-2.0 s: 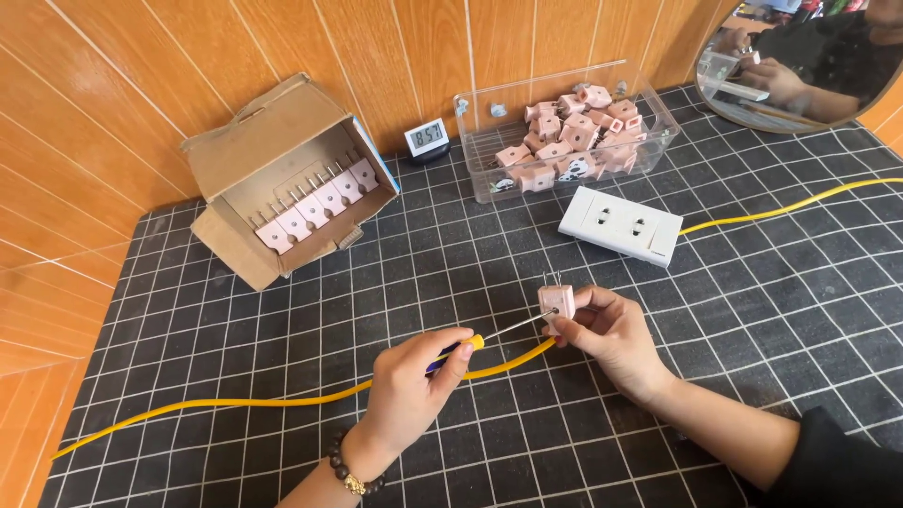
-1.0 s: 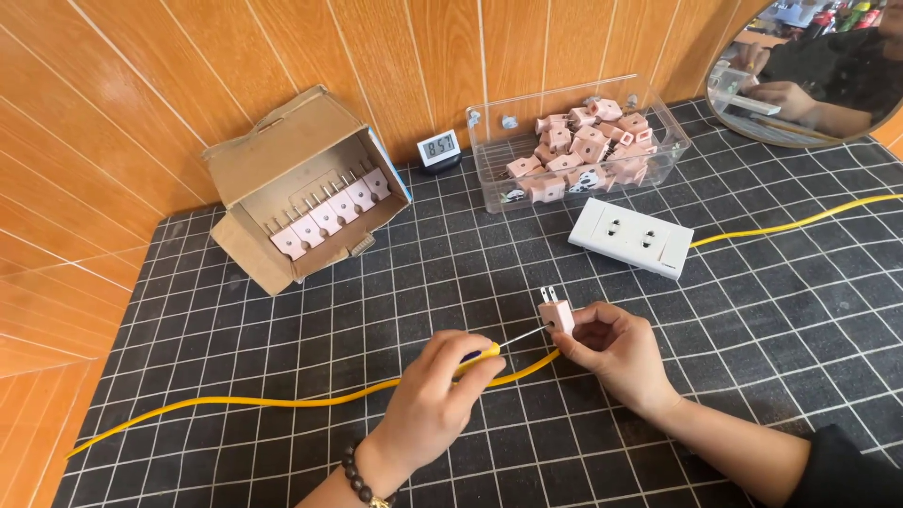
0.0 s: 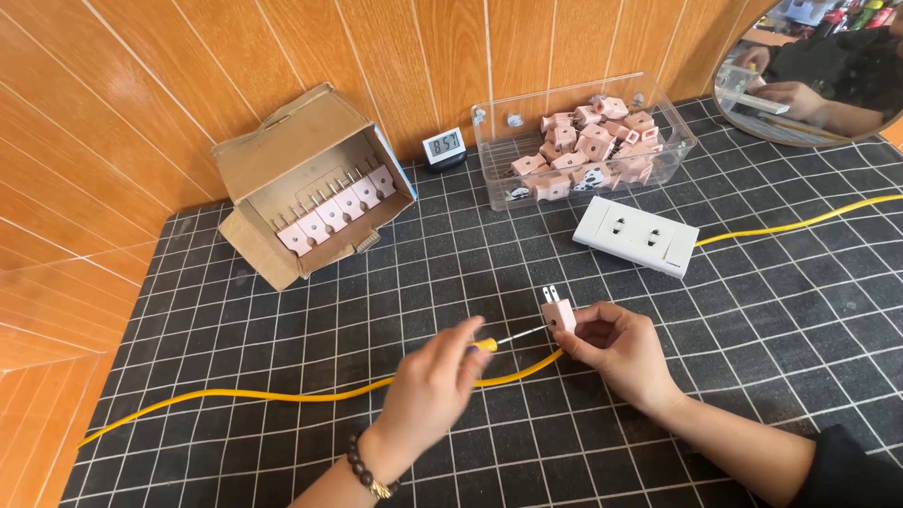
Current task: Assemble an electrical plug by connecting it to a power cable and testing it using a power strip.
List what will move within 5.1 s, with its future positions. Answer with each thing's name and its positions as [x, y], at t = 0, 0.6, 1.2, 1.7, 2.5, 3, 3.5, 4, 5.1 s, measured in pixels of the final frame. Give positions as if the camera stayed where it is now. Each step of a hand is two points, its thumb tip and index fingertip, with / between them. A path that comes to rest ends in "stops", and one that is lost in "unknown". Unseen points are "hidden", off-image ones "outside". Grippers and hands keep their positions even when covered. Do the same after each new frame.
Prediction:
yellow-handled screwdriver: [487, 346] [500, 350] [499, 348] [494, 344] [438, 341] stops
pink plug with yellow cable: [559, 316] [558, 316] [560, 314] [563, 313] [568, 326] [541, 380] [516, 357] [500, 360] [507, 365]
white power strip: [636, 236] [636, 236] [636, 236] [636, 236] [636, 236] [636, 236] [636, 236] [567, 309] [538, 373]
left hand: [487, 356]/[480, 322] [504, 366]/[506, 349] [497, 361]/[501, 343] [492, 355]/[497, 339] [560, 470]/[567, 452] [528, 403]/[539, 369] [505, 372]/[517, 334] [496, 370]/[493, 350] [517, 381]/[518, 351]
right hand: [560, 337]/[564, 328] [559, 338]/[564, 327] [560, 333]/[563, 323] [560, 332]/[565, 325] [581, 333]/[545, 291] [551, 388]/[530, 392] [630, 261]/[698, 195] [578, 355]/[581, 271] [541, 415]/[533, 336]

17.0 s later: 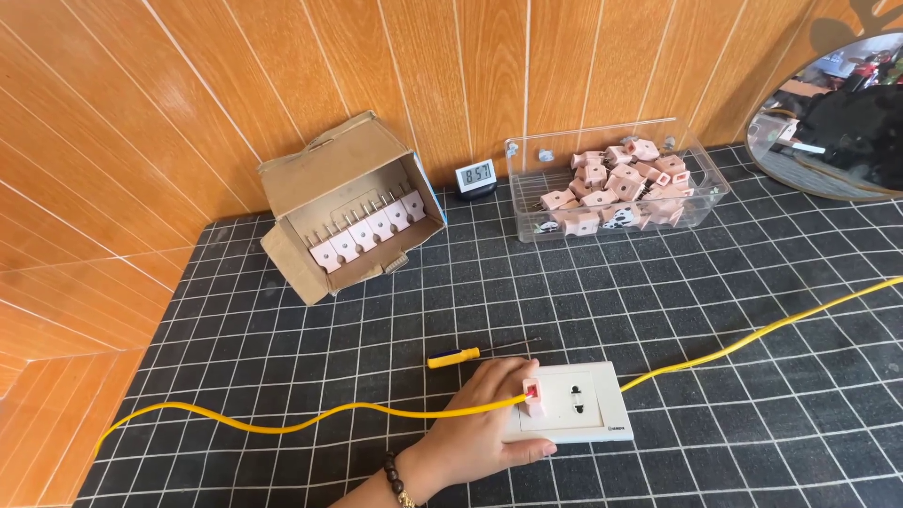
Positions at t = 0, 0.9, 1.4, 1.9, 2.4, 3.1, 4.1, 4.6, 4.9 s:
pink plug with yellow cable: [533, 395] [533, 395] [533, 395] [533, 395] [528, 388] [581, 382] stops
left hand: [550, 448]/[536, 366] [551, 446]/[537, 366] [550, 441]/[532, 350] [547, 433]/[524, 359] [532, 401]/[529, 367] [591, 394]/[576, 371] [555, 431]/[536, 352] [555, 430]/[542, 365] [556, 432]/[530, 345]

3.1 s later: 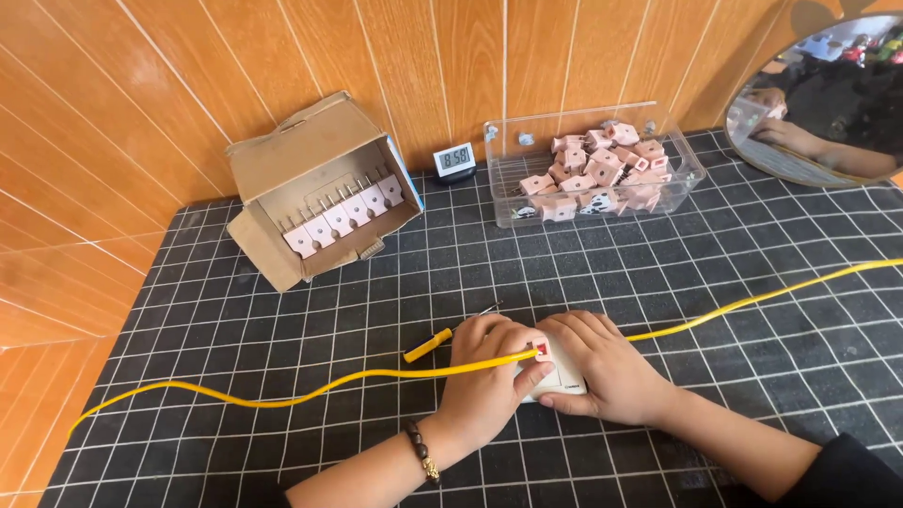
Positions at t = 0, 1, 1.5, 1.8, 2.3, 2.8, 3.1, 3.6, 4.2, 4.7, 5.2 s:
left hand: [550, 363]/[538, 342] [517, 398]/[502, 325] [517, 398]/[507, 337] [517, 399]/[496, 318] [518, 397]/[509, 333] [518, 397]/[513, 337] [518, 397]/[505, 320] [518, 397]/[514, 338] [518, 396]/[512, 337] stops
right hand: [539, 403]/[536, 332] [540, 399]/[526, 327] [540, 399]/[524, 333] [541, 398]/[533, 316] [541, 398]/[526, 330] [541, 398]/[526, 332] [543, 398]/[535, 312] [542, 396]/[526, 329] [543, 397]/[532, 318] [544, 397]/[535, 314] [544, 396]/[529, 323]

